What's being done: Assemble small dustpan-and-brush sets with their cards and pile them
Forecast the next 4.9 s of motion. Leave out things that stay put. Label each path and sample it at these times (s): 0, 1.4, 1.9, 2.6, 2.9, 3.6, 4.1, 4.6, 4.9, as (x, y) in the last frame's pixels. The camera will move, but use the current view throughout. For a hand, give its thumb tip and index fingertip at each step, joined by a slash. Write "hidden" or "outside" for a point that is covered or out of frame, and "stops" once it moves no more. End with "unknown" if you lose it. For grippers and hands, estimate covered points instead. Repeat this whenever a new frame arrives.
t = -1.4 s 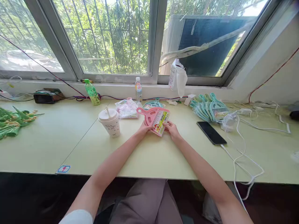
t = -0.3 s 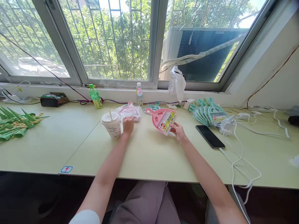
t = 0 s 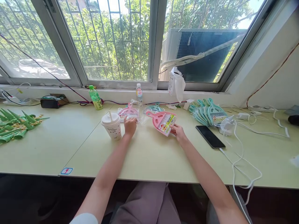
pink dustpan-and-brush set with card: (164, 122) (156, 123) (161, 119) (158, 120) (160, 119) (160, 120) (152, 120) (157, 124) (157, 124)
clear plastic bag: (132, 110) (147, 111) (153, 108) (155, 114) (160, 117) (160, 121) (152, 121) (157, 126) (158, 125)
left hand: (134, 121)/(138, 122) (145, 121)/(148, 119) (141, 116)/(130, 112) (154, 122)/(154, 116) (162, 129)/(163, 126) (158, 129)/(157, 123) (147, 125)/(150, 121) (151, 128)/(154, 128) (152, 129)/(154, 124)
right hand: (170, 126)/(170, 124) (163, 127)/(163, 125) (166, 125)/(167, 123) (162, 126)/(163, 124) (164, 125)/(165, 125) (163, 126)/(165, 124) (172, 124)/(172, 117) (171, 123)/(168, 123) (170, 124)/(168, 122)

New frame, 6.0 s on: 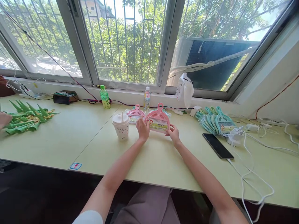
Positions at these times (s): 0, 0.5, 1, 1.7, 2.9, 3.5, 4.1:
pink dustpan-and-brush set with card: (158, 121) (136, 114) stops
clear plastic bag: (158, 122) (136, 114) (136, 115) stops
teal dustpan: (160, 112) (160, 112) (160, 112) (175, 134) (166, 123) (170, 124) (171, 131)
teal hand brush: (160, 113) (160, 113) (160, 113) (174, 133) (164, 122) (168, 123) (169, 130)
colourful label card: hidden (158, 116) (158, 116) (178, 141) (171, 128) (176, 129) (180, 131)
clear plastic bag: (160, 113) (160, 113) (160, 113) (176, 137) (167, 125) (162, 121) (151, 116)
left hand: (148, 122)/(144, 115) (140, 123)/(140, 118) (141, 125)/(139, 119) (142, 123)/(141, 116) (158, 123)/(159, 123) (156, 122)/(158, 121) (152, 118)/(152, 117)
right hand: (164, 129)/(168, 125) (142, 122)/(143, 118) (163, 120)/(163, 116) (183, 133)/(184, 134) (175, 128)/(175, 129) (176, 128)/(178, 129) (180, 129)/(179, 127)

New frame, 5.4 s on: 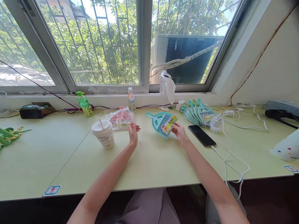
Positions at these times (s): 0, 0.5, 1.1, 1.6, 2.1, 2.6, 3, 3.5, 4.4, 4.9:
teal dustpan: (162, 123) (149, 131) (154, 138) (147, 132) (151, 138) (161, 137) (159, 141) (161, 142) (148, 127) (147, 127)
teal hand brush: (162, 122) (149, 131) (155, 141) (172, 130) (175, 139) (166, 141) (163, 143) (164, 144) (149, 129) (148, 128)
colourful label card: (169, 124) (171, 129) (181, 130) (181, 130) (181, 130) (181, 130) (181, 130) (181, 130) (175, 137) (176, 140)
left hand: (135, 123)/(135, 124) (142, 125)/(146, 126) (149, 129)/(152, 129) (139, 126)/(142, 128) (141, 131)/(140, 137) (153, 139)/(153, 142) (147, 136)/(152, 136) (148, 136)/(152, 136) (147, 130)/(144, 125) (145, 129)/(141, 124)
right hand: (172, 125)/(172, 123) (173, 127)/(170, 127) (153, 132)/(154, 132) (171, 121)/(168, 125) (171, 133)/(173, 132) (162, 134)/(164, 133) (155, 137)/(156, 136) (154, 137)/(155, 136) (172, 130)/(173, 125) (170, 136)/(170, 132)

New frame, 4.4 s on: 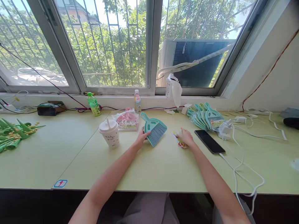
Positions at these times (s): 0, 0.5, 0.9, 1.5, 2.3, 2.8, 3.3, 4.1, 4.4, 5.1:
teal dustpan: (153, 129) (152, 129) (154, 131) (158, 134) (156, 130) (160, 128) (157, 132) (171, 130) (165, 134) (162, 135)
teal hand brush: (154, 131) (153, 130) (155, 132) (158, 131) (155, 129) (160, 127) (157, 131) (171, 129) (165, 133) (162, 134)
colourful label card: (180, 141) (182, 144) (176, 143) (160, 142) (160, 134) (164, 131) (162, 135) (175, 131) (171, 134) (168, 134)
clear plastic bag: (126, 119) (126, 119) (126, 119) (126, 119) (126, 119) (126, 119) (127, 120) (133, 121) (133, 120) (136, 122)
left hand: (152, 132)/(149, 127) (150, 131)/(146, 126) (152, 132)/(148, 128) (158, 137)/(154, 131) (156, 136)/(150, 127) (140, 125)/(141, 121) (137, 128)/(137, 121) (139, 129)/(142, 133) (142, 129)/(143, 126) (140, 132)/(141, 133)
right hand: (177, 134)/(179, 129) (176, 139)/(175, 136) (173, 136)/(170, 134) (164, 134)/(166, 132) (162, 134)/(163, 132) (166, 133)/(166, 130) (164, 135)/(164, 132) (177, 131)/(178, 128) (174, 134)/(173, 131) (170, 135)/(170, 132)

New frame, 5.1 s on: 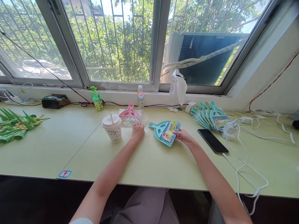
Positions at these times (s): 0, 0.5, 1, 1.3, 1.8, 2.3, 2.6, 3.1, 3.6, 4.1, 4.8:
teal dustpan: (164, 132) (161, 130) (161, 124) (160, 126) (159, 126) (162, 124) (165, 122) (163, 123) stops
teal hand brush: (164, 131) (161, 129) (161, 123) (160, 124) (159, 125) (162, 123) (164, 121) (163, 122) stops
colourful label card: (171, 131) (167, 131) (166, 128) (165, 129) (163, 128) (165, 128) (168, 127) (166, 129) stops
clear plastic bag: (139, 118) (146, 114) (150, 114) (152, 114) (155, 120) (159, 119) (162, 119) (162, 120) (165, 122) (164, 122) (163, 126)
left hand: (142, 128)/(143, 129) (147, 124)/(148, 124) unknown
right hand: (172, 132)/(172, 129) (169, 131)/(169, 128) (167, 129)/(168, 127) (167, 129)/(168, 127) (166, 130)/(166, 128) (167, 129)/(168, 128) (169, 129)/(170, 127) (173, 126)/(173, 126) (174, 126)/(174, 128) (168, 129)/(169, 128) (167, 130)/(169, 129)

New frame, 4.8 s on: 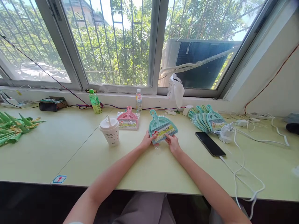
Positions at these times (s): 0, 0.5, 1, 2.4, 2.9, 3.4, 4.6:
teal dustpan: (161, 127) (157, 126) (155, 128) (158, 129) (157, 128) (147, 117) (148, 117)
teal hand brush: (161, 126) (157, 124) (154, 127) (158, 128) (157, 127) (147, 117) (148, 116)
colourful label card: (163, 132) (158, 129) (155, 131) (158, 134) (157, 132) (147, 120) (148, 120)
clear plastic bag: (161, 129) (157, 127) (155, 130) (158, 131) (157, 130) (147, 119) (148, 118)
teal dustpan-and-brush set with card: (215, 121) (215, 121) (215, 121) (215, 121) (215, 121) (215, 121) (212, 115)
left hand: (158, 135)/(154, 130) (151, 132)/(149, 127) (148, 132)/(151, 130) unknown
right hand: (165, 133)/(167, 132) (168, 129)/(166, 133) (169, 133)/(165, 131) (166, 135)/(166, 130) (161, 134)/(163, 130) (150, 119)/(152, 116) (213, 118)/(214, 118)

